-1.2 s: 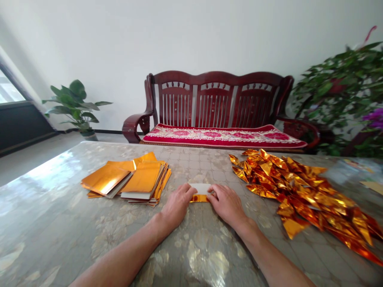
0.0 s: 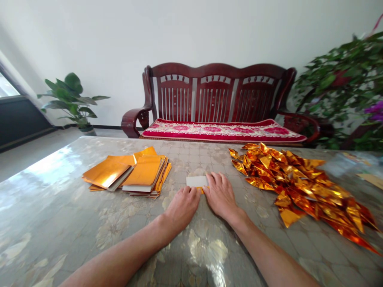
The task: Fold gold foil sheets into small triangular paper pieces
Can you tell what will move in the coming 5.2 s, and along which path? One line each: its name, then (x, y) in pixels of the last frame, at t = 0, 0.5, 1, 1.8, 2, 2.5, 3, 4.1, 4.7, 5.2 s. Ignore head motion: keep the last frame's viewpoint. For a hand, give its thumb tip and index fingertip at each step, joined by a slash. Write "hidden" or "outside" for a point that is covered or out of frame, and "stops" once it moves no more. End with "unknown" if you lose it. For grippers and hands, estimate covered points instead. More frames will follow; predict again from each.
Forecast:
gold foil sheet with white backing: (198, 184) (199, 185) (197, 191) (195, 195) (195, 196) (193, 196) (191, 195) (196, 189) stops
left hand: (194, 202)/(198, 197) (184, 203)/(188, 200) (183, 187)/(187, 183) (187, 193)/(190, 190) (188, 192)/(193, 185) (187, 191)/(189, 184) (182, 188)/(188, 182) (195, 205)/(202, 204) (196, 206)/(194, 199) (192, 193)/(191, 197)
right hand: (205, 186)/(207, 175) (212, 184)/(209, 174) (208, 197)/(203, 199) (200, 204)/(196, 207) (208, 197)/(200, 198) (202, 194)/(196, 195) (198, 194)/(192, 194) (204, 194)/(199, 194) (205, 196)/(202, 196) (207, 193)/(206, 190)

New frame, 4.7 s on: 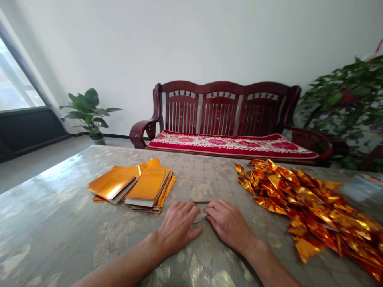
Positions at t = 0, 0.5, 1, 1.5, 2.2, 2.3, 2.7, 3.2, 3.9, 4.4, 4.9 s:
left hand: (200, 227)/(198, 218) (196, 211)/(195, 216) (193, 208)/(188, 212) (190, 209)/(188, 211) (190, 205)/(186, 211) (190, 204)/(186, 211) (190, 203)/(186, 210) (190, 202)/(186, 208) (190, 204)/(186, 208) (192, 206)/(192, 208) (198, 221)/(205, 214)
right hand: (209, 216)/(206, 216) (212, 212)/(211, 209) (213, 203)/(212, 209) stops

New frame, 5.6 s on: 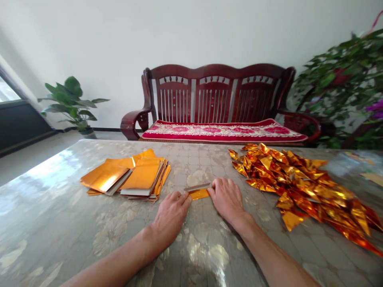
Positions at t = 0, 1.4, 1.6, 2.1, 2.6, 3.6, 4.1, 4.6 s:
left hand: (186, 208)/(192, 199) (183, 199)/(196, 196) (184, 199)/(196, 198) (192, 198)/(199, 191) (180, 196)/(193, 194) (187, 195)/(192, 198) (183, 196)/(190, 197) (181, 195)/(188, 195)
right hand: (210, 188)/(214, 187) (198, 198)/(199, 201) (198, 197)/(198, 200) (202, 198)/(202, 200) (200, 199)/(201, 201) (200, 194)/(201, 197) stops

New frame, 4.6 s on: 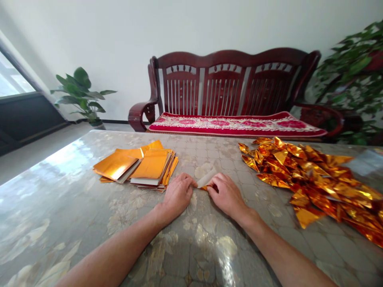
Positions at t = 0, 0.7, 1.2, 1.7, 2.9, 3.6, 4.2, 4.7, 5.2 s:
gold foil sheet with white backing: (203, 183) (204, 185) (205, 182) (205, 186) (205, 187) (207, 187) stops
left hand: (189, 187)/(196, 187) (197, 188)/(199, 190) (200, 187)/(198, 192) (200, 186)/(197, 190) (198, 187)/(197, 189) (205, 193)/(206, 192) (206, 201)/(208, 203) (213, 203)/(210, 206) (212, 199)/(214, 199)
right hand: (210, 186)/(212, 190) (209, 186)/(211, 190) (208, 185)/(210, 190) (209, 184)/(211, 190) (209, 184)/(212, 186) (210, 183)/(212, 184) (210, 186)/(213, 189) (222, 177)/(220, 179) (217, 179)/(216, 179)

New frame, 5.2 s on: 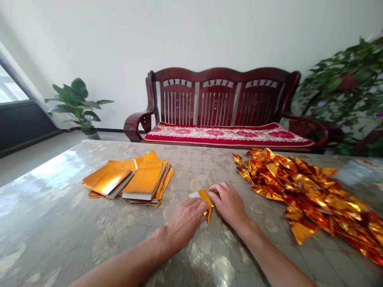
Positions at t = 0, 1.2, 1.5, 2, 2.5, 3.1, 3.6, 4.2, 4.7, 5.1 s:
gold foil sheet with white backing: (204, 203) (207, 206) (207, 206) (207, 207) (207, 211) stops
left hand: (207, 215)/(209, 214) (208, 224)/(212, 220) (210, 224)/(213, 220) (210, 223)/(214, 217) (207, 224)/(205, 211) (206, 225)/(203, 208) stops
right hand: (212, 192)/(211, 192) (212, 194)/(209, 193) (211, 195)/(208, 195) (209, 198)/(209, 199) (209, 201)/(205, 202) (205, 202)/(203, 203) (206, 202)/(203, 205) (204, 205)/(206, 210) (205, 204)/(205, 210) (204, 205)/(202, 208)

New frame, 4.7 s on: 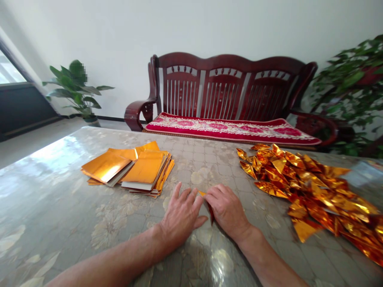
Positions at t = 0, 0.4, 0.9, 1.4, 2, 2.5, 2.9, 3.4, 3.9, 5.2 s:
left hand: (205, 216)/(201, 201) (206, 217)/(202, 201) (205, 216)/(201, 201) (204, 216)/(200, 200) (205, 215)/(199, 194) (204, 214)/(198, 197) (205, 214)/(199, 196) (202, 211)/(208, 194) (202, 212)/(210, 197) (202, 212)/(209, 201)
right hand: (206, 198)/(206, 203) (205, 198)/(203, 201) (206, 198)/(203, 200) (205, 198)/(204, 200) (206, 199)/(204, 200) (205, 199)/(204, 201) (205, 199)/(203, 200) (208, 199)/(207, 204) (225, 198)/(211, 196) (221, 198)/(210, 199)

